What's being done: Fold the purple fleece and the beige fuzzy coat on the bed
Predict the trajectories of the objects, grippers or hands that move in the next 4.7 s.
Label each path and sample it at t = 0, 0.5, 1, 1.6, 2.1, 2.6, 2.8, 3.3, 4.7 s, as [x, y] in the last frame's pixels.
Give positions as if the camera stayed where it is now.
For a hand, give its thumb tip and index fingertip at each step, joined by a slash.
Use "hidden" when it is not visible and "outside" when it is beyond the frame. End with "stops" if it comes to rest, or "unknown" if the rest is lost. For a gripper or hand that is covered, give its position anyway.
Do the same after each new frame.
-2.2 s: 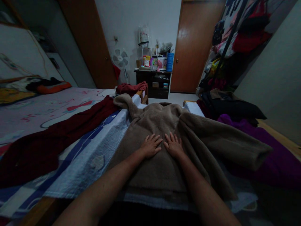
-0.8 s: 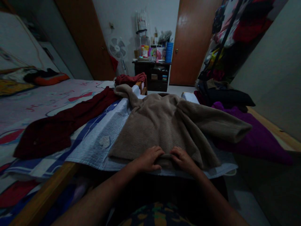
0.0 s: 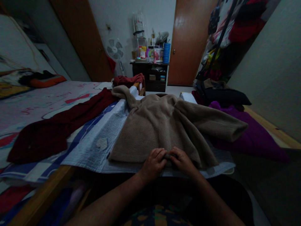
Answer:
left hand: [165, 163]/[168, 161] [166, 165]/[171, 161] [160, 169]/[166, 160] [168, 161]/[167, 155] [159, 134]/[159, 125] [160, 129]/[158, 126] [162, 115]/[161, 110] [161, 116]/[160, 112] [148, 101]/[148, 99]
right hand: [170, 156]/[168, 157] [177, 148]/[172, 148] [190, 134]/[191, 124] [189, 124]/[186, 120] [191, 109]/[192, 106] [204, 94]/[204, 92] [179, 101]/[178, 95] [169, 107]/[171, 105] [174, 101]/[175, 99]

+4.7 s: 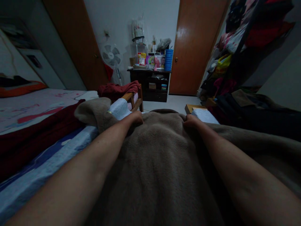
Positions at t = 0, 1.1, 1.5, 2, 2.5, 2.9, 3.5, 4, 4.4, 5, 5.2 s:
left hand: [143, 123]/[143, 119] [152, 130]/[147, 122] [137, 124]/[131, 117] [135, 114]/[140, 110] [157, 133]/[156, 123] [154, 149]/[152, 136] [143, 177]/[140, 156] [132, 209]/[135, 181] outside unknown
right hand: [184, 123]/[185, 120] [174, 124]/[178, 120] [180, 120]/[183, 119] [187, 118]/[186, 118] [174, 124]/[176, 118] [176, 127]/[181, 122] [169, 155]/[172, 144] [184, 191]/[187, 169] outside/[194, 205] unknown

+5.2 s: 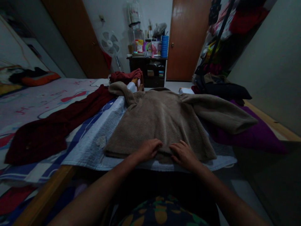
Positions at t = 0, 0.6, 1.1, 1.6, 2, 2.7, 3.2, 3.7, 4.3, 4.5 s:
left hand: [156, 151]/[162, 148] [158, 156]/[162, 153] [163, 154]/[166, 152] [161, 158]/[166, 153] [156, 155]/[160, 154] [148, 151]/[154, 148] [136, 147]/[143, 145] [128, 149]/[138, 141] [129, 154]/[138, 149] [126, 155]/[134, 153]
right hand: [173, 155]/[169, 147] [169, 154]/[167, 151] [172, 149]/[168, 147] [170, 151]/[166, 150] [164, 157]/[164, 153] [163, 155]/[159, 153] [165, 155]/[161, 156] [164, 153]/[159, 150] [185, 151]/[180, 150] [192, 152]/[188, 152]

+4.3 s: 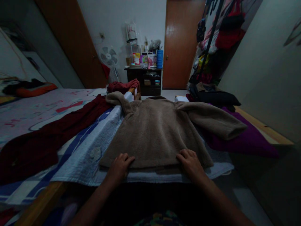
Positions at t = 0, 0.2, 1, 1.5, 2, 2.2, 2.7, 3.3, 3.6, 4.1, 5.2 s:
left hand: [125, 165]/[134, 160] [122, 167]/[130, 163] [166, 158]/[167, 147] [173, 147]/[171, 147] [180, 144]/[179, 134] [181, 144]/[180, 133] [181, 145]/[180, 133] [181, 145]/[181, 134] [182, 148]/[184, 138] [184, 152]/[186, 140] [190, 175]/[198, 165]
right hand: [182, 159]/[177, 158] [189, 159]/[186, 160] [196, 132]/[195, 131] [202, 116]/[205, 111] [214, 110]/[215, 105] [224, 101]/[224, 100] [188, 123]/[189, 124] [192, 121]/[191, 120] [189, 117]/[190, 114] [189, 116]/[189, 115] [189, 143]/[185, 136]

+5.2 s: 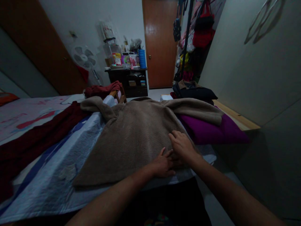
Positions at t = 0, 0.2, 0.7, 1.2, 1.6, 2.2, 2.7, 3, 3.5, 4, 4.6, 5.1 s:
left hand: [177, 175]/[184, 163] [177, 174]/[186, 166] [149, 157]/[152, 151] [144, 176]/[149, 166] [139, 169]/[142, 170] [141, 173]/[145, 169] [144, 170]/[147, 169] [144, 172]/[147, 173] [145, 171]/[147, 171] [145, 174]/[147, 166] [144, 172]/[147, 168] [146, 183]/[149, 171]
right hand: [173, 143]/[169, 135] [171, 136]/[170, 128] [158, 146]/[155, 139] [151, 158]/[147, 150] [148, 170]/[148, 167] [154, 173]/[147, 166] [155, 167]/[149, 165] [151, 166]/[148, 167] [152, 172]/[147, 167] [151, 170]/[146, 170] [151, 170]/[148, 169] [153, 157]/[149, 157]

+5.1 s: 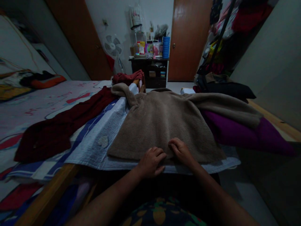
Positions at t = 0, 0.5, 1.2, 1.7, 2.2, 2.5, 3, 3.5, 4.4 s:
left hand: [164, 166]/[167, 157] [164, 158]/[165, 158] [145, 141]/[143, 131] [128, 127]/[120, 122] [139, 141]/[136, 130] [131, 137]/[131, 127] [116, 137]/[118, 131] [143, 142]/[141, 132] [174, 135]/[171, 127]
right hand: [171, 145]/[168, 145] [181, 152]/[174, 143] [165, 152]/[162, 140] [166, 152]/[162, 140] unknown

